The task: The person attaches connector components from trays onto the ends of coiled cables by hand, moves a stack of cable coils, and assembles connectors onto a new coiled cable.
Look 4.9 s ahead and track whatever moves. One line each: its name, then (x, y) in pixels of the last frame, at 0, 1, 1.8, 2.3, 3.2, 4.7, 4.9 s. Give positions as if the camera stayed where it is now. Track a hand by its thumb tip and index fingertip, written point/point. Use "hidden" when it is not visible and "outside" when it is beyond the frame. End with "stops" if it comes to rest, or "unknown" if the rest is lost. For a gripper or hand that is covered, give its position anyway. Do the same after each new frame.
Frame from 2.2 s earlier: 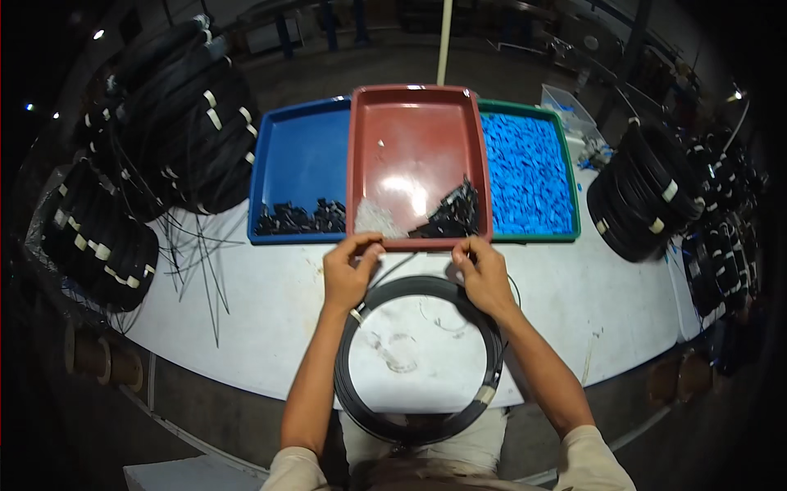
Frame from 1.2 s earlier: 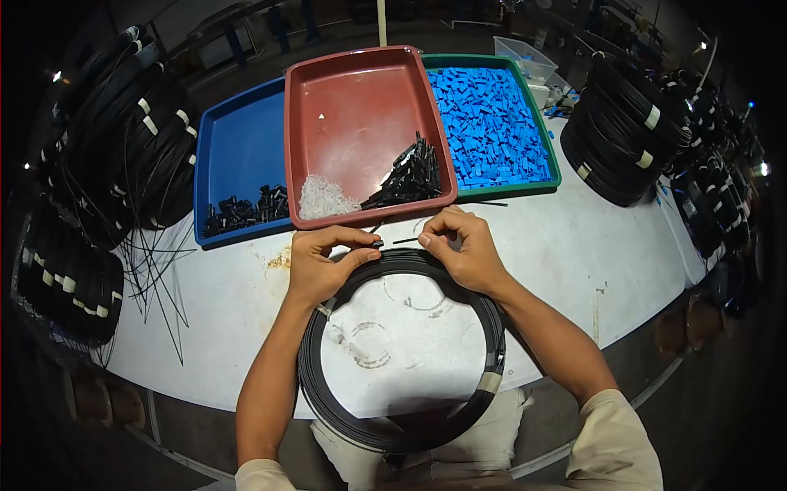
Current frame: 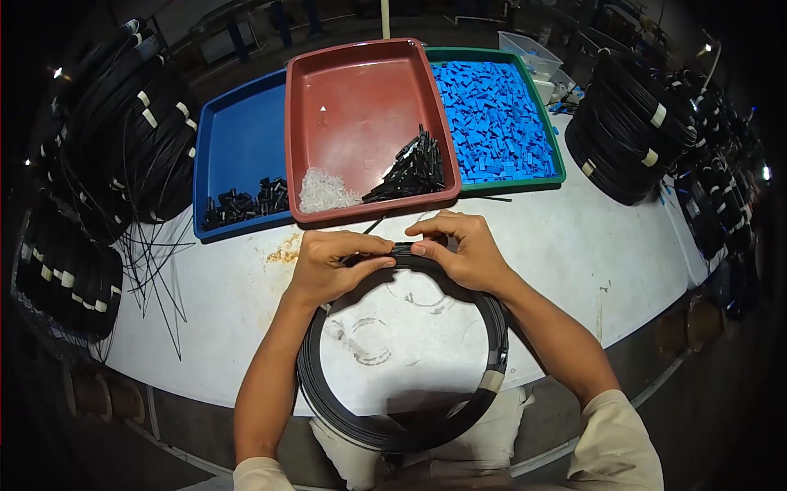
long black connector body: hidden hidden hidden hidden hidden (370, 174) (364, 212)
left hand: (390, 263)/(388, 247) (387, 260)/(387, 254) (370, 201)/(368, 194) (406, 171)/(412, 157) (394, 183)/(405, 176) (379, 197)/(380, 173) (371, 216)/(371, 191)
right hand: (414, 249)/(410, 232) (402, 270)/(394, 248) (409, 267)/(405, 260) (409, 268)/(406, 262) (413, 267)/(411, 263) (418, 247)/(415, 241) (418, 244)/(416, 238)

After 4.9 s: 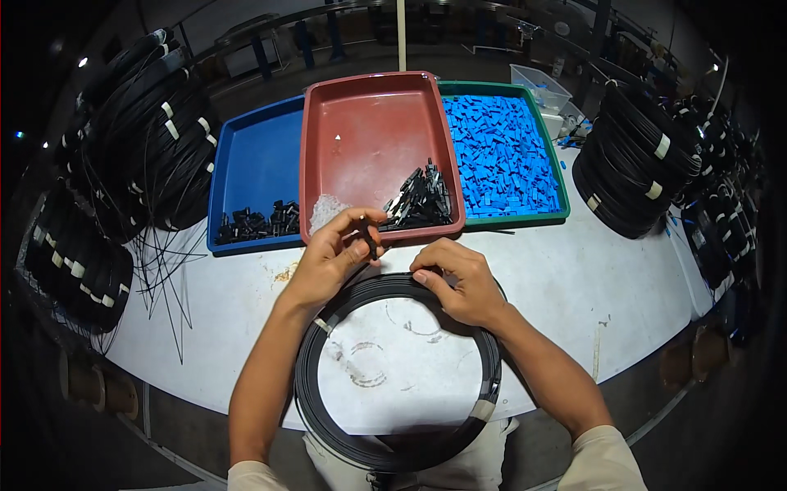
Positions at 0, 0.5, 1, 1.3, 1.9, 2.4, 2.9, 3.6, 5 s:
long black connector body: (369, 242) (392, 268) (396, 275) (399, 275) (387, 270) (389, 273) (392, 278) (401, 277) (387, 278)
left hand: (376, 245)/(377, 222) (377, 276)/(370, 278) (384, 285)/(383, 278) (392, 283)/(399, 266) (388, 281)/(397, 261) (385, 282)/(380, 262) (383, 284)/(382, 258) (386, 289)/(395, 286) (395, 284)/(392, 274)
right hand: (419, 275)/(417, 269) (414, 294)/(410, 284) (416, 293)/(414, 282) (415, 293)/(413, 282) (419, 288)/(413, 281) (418, 288)/(412, 279) (420, 281)/(418, 275) (420, 284)/(417, 279) (434, 275)/(424, 260)

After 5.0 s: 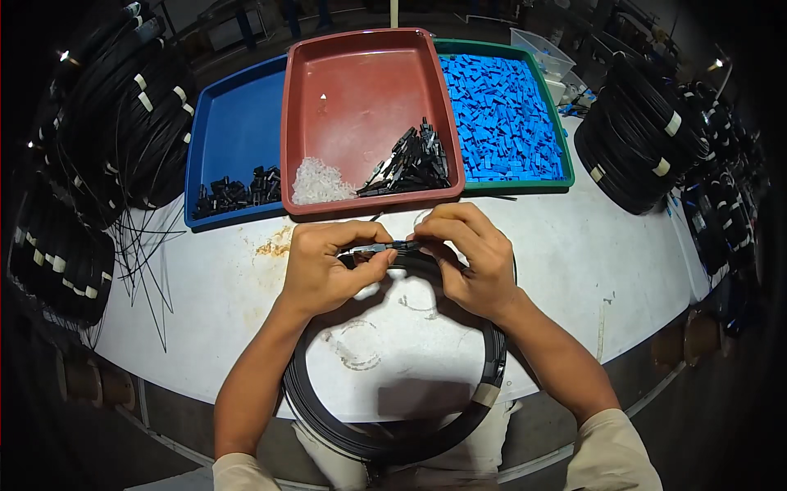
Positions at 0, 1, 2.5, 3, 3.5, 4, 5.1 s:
long black connector body: (379, 248) (399, 248) (389, 261) (392, 246) (390, 250) (396, 248) (391, 261)
right hand: (432, 244)/(422, 226) (416, 257)/(415, 240) (418, 266)/(412, 252) (441, 259)/(412, 244) (437, 263)/(400, 246) (423, 261)/(412, 230) (426, 266)/(408, 255)

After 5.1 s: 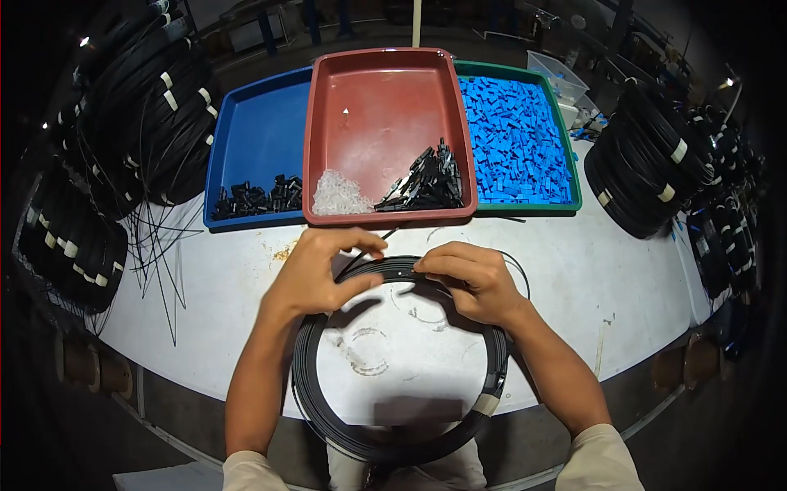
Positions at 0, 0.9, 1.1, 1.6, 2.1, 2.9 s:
coiled black cable with tape bands: (400, 360) (422, 361) (420, 355) (418, 347) stops
long black connector body: (403, 275) (417, 283) (420, 288) stops
left hand: (377, 285)/(381, 253) (331, 191)/(339, 177) (344, 199)/(349, 189) (351, 202)/(362, 196) (338, 179)/(351, 178) (348, 191)/(349, 189)
right hand: (436, 282)/(420, 270) (436, 282)/(428, 272) (440, 287)/(430, 278) stops

